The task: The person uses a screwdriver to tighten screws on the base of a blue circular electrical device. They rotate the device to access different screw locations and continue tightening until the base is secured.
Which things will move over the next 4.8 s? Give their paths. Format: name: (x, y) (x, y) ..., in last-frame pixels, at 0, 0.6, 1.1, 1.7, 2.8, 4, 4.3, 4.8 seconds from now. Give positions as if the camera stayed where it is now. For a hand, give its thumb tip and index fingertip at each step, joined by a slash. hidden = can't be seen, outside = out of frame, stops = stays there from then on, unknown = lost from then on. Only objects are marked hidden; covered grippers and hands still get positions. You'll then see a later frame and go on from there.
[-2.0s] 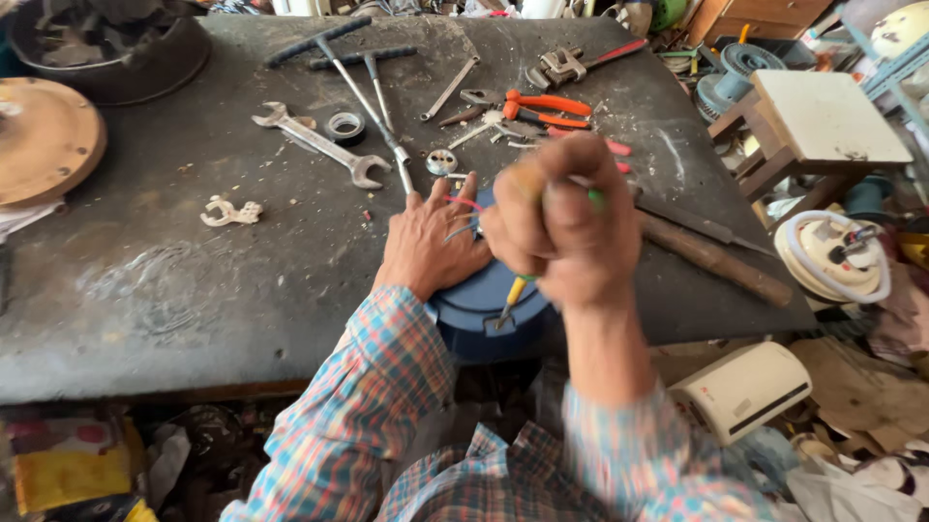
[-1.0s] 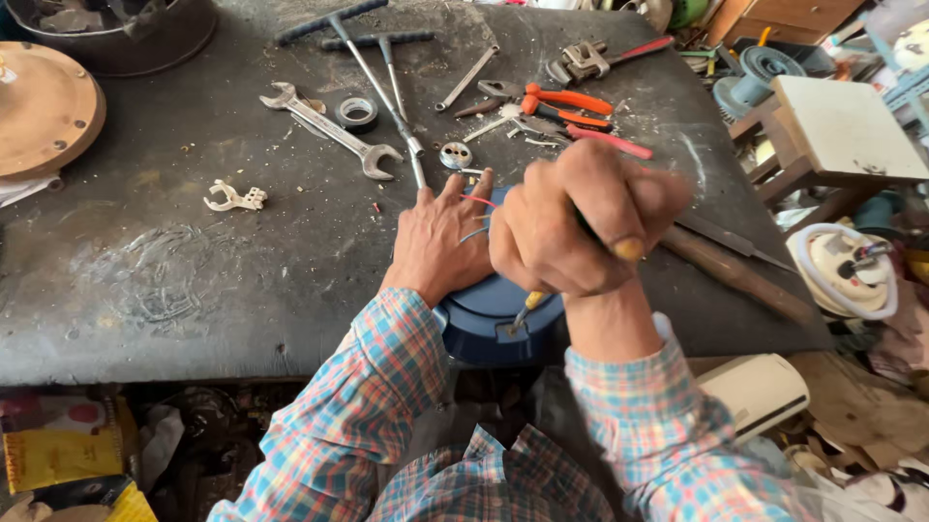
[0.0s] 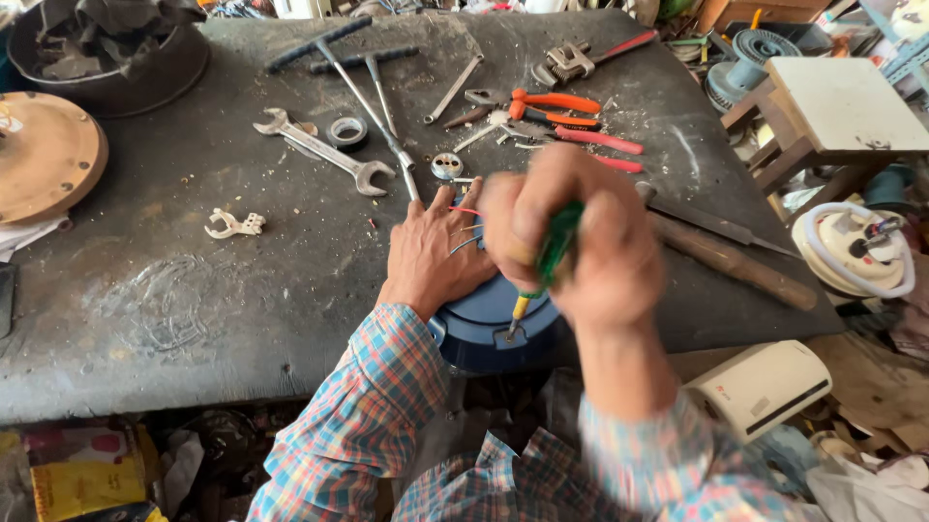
green and yellow screwdriver: (544, 268) (494, 294) (463, 324) (453, 304) (474, 314) (535, 290) (560, 276) (624, 285)
left hand: (500, 253)/(475, 200) (480, 262)/(450, 197) (473, 277)/(438, 201) (466, 272)/(434, 205) (477, 278)/(444, 220) (504, 260)/(470, 207) (520, 257)/(487, 207) (555, 254)/(517, 207)
right hand: (576, 240)/(517, 259) (536, 275)/(480, 287) (488, 291)/(454, 252) (475, 291)/(467, 254) (497, 304)/(476, 321) (561, 276)/(552, 248) (617, 235)/(576, 233) (692, 252)/(647, 268)

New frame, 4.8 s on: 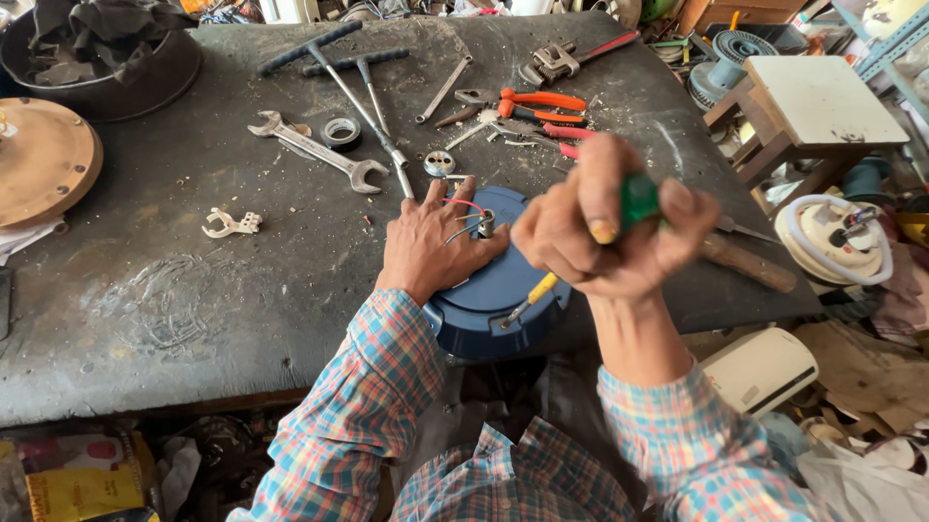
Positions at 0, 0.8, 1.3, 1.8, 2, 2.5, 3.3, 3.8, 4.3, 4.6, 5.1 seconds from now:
green and yellow screwdriver: (581, 254) (589, 240) (530, 226) (477, 215) (496, 266) (512, 243) (554, 197) (519, 199) (523, 198) (537, 200) (579, 196)
left hand: (508, 233)/(463, 176) (510, 236)/(476, 173) (489, 241)/(452, 174) (482, 238)/(445, 168) (480, 238)/(435, 171) (483, 242)/(438, 171) (486, 226)/(442, 167) (482, 236)/(449, 159) (483, 230)/(454, 160) (487, 224)/(460, 158) (483, 215)/(463, 157)
right hand: (681, 192)/(615, 226) (681, 177)/(605, 200) (533, 202)/(511, 228) (576, 113)/(547, 210) (565, 250)/(542, 259) (578, 224)/(573, 280) (625, 155)/(593, 166) (607, 116)/(560, 145) (600, 134)/(549, 154) (616, 129)/(557, 156) (654, 160)/(607, 233)

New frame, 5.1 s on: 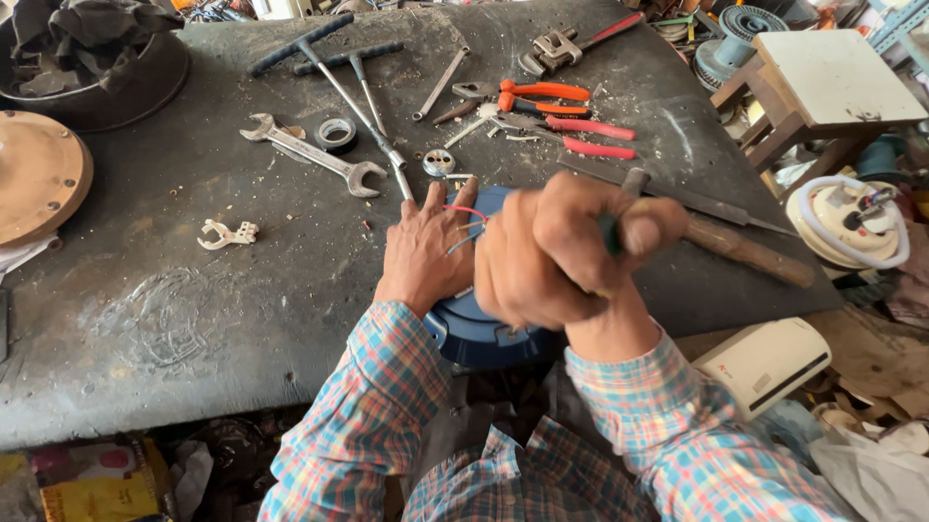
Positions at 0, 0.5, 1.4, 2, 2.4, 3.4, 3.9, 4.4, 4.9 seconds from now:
blue round fan motor: (476, 302) (476, 302) (496, 277) (523, 255) (520, 261) (464, 293) stops
green and yellow screwdriver: (581, 264) (538, 274) (668, 248) (729, 153) (698, 155) (659, 183) (653, 154) (606, 180) (591, 198)
left hand: (491, 231)/(470, 175) (503, 250)/(465, 186) (513, 249)/(486, 182) (549, 220)/(519, 158) (550, 237)/(543, 169) (547, 241)/(537, 172) (547, 234)/(540, 156) (514, 252)/(507, 177) (496, 257)/(491, 189)
right hand: (643, 244)/(605, 290) (584, 258)/(553, 241) (767, 202)/(731, 179) (789, 85)/(788, 61) (746, 99)/(779, 45) (728, 129)/(689, 120) (715, 126)/(668, 129) (674, 152)/(651, 152) (660, 162)/(631, 137)

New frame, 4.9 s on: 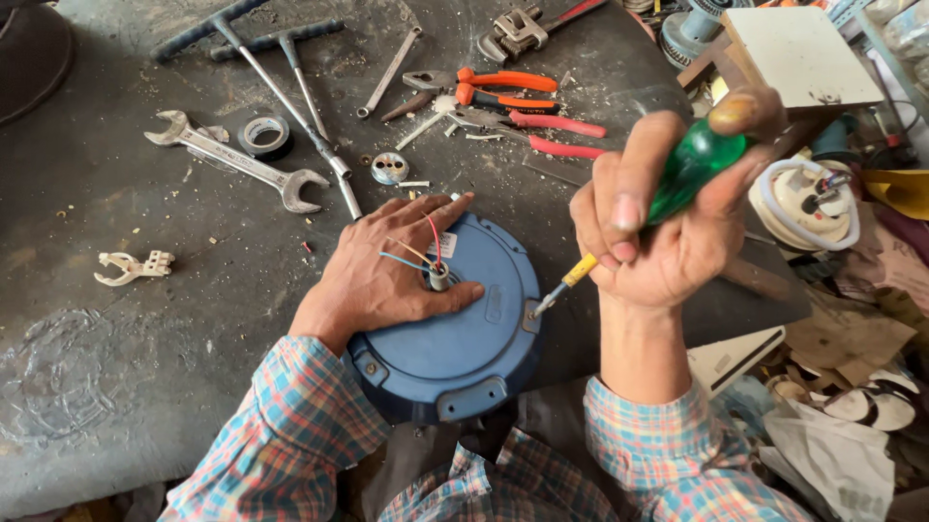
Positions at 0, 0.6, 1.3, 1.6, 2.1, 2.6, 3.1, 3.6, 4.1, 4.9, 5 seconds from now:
green and yellow screwdriver: (639, 220) (643, 242) (607, 257) (641, 275) (553, 250) (574, 262) (504, 297) (537, 300) (506, 296) (513, 282) (513, 286)
left hand: (475, 295)/(464, 190) (476, 307)/(462, 204) (475, 309)/(461, 208) (472, 312)/(460, 205) (442, 293)/(433, 205) (447, 308)/(437, 205) (433, 319)/(423, 229) (433, 326)/(418, 221) (426, 329)/(414, 233) stops
right hand: (771, 165)/(725, 120) (771, 201)/(723, 159) (719, 234)/(659, 212) (788, 264)/(741, 290) (591, 256)/(567, 236) (651, 227)/(622, 263) (546, 258)/(505, 292) (597, 289)/(556, 286) (543, 254)/(508, 277) (550, 268)/(528, 250) (558, 271)/(514, 261)

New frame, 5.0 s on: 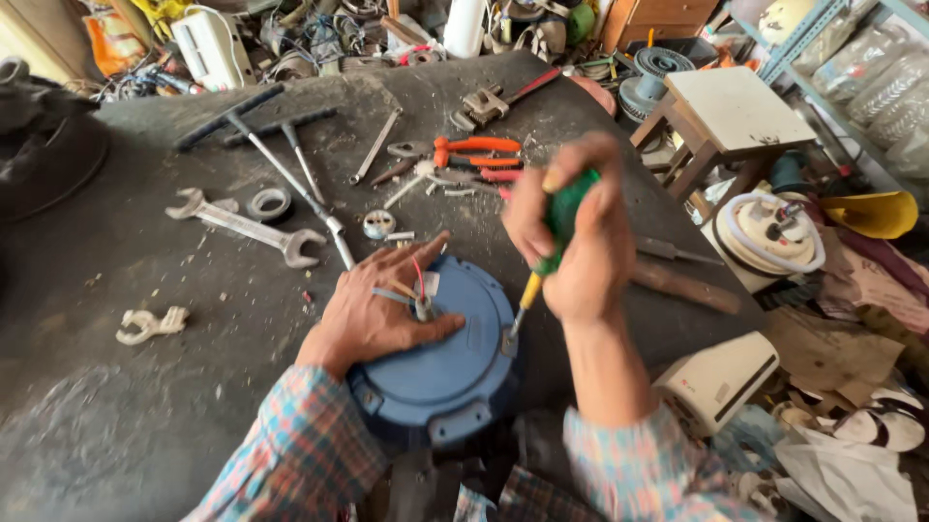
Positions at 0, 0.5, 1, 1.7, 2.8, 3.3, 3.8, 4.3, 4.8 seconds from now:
blue round fan motor: (433, 352) (433, 352) (433, 352) (433, 352) (421, 363) (415, 376) (412, 388) (401, 404) (355, 443)
green and yellow screwdriver: (552, 249) (652, 229) (656, 254) (644, 231) (610, 313) (508, 395) stops
wooden-handled hammer: (658, 280) (658, 280) (658, 280) (658, 280) (658, 280) (673, 306) (597, 315) (498, 444) (498, 455)
left hand: (456, 324)/(436, 230) (482, 323)/(456, 205) (461, 334)/(436, 211) (466, 336)/(439, 216) (426, 369)/(422, 256) (439, 468)/(294, 377) (320, 454)/(220, 355) (310, 457)/(172, 379) outside
right hand: (612, 194)/(559, 205) (787, 168)/(752, 192) (809, 185)/(720, 178) (733, 142)/(664, 131) (648, 334)/(661, 318) (682, 331)/(690, 283) (629, 391)/(610, 283) (526, 501)/(479, 389) (537, 520)/(511, 388)

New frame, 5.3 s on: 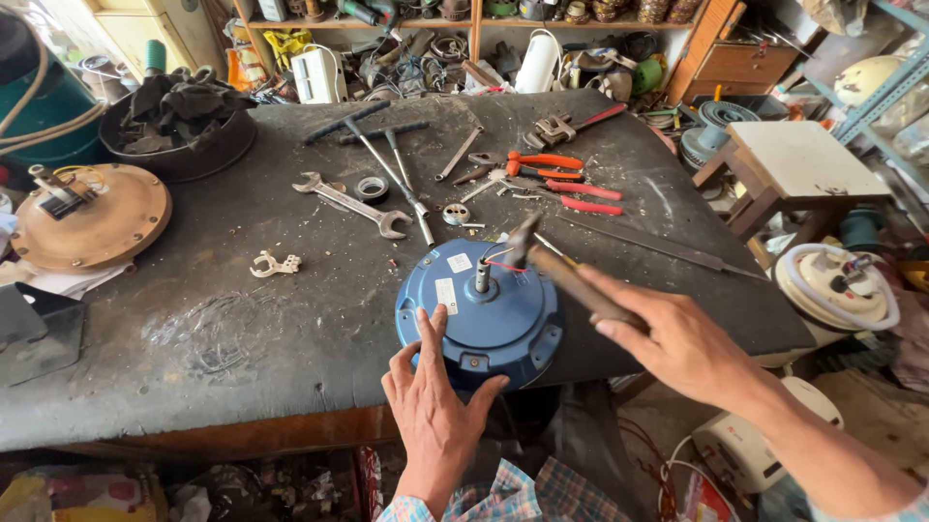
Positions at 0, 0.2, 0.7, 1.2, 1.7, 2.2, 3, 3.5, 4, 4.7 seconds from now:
blue round fan motor: (478, 312) (478, 312) (478, 312) (478, 312) (478, 312) (463, 325) (462, 326) (460, 327) (463, 328) (487, 257)
wooden-handled hammer: (573, 281) (614, 264) (522, 330) (610, 279) (622, 303) stops
left hand: (504, 387)/(417, 311) (506, 386)/(410, 320) (498, 393)/(391, 338) (494, 397)/(396, 339) (489, 397)/(397, 342) (486, 393)/(398, 339) (488, 396)/(402, 340) (492, 412)/(421, 345) (465, 402)/(455, 327) (480, 303)/(438, 206)
right hand: (600, 325)/(587, 259) (635, 331)/(628, 254) (559, 375)/(524, 311) (618, 306)/(612, 257) (463, 299)/(457, 285) (459, 297)/(449, 279) (462, 300)/(445, 277) (446, 299)/(471, 279) (479, 347)/(478, 300) (514, 297)/(517, 226)

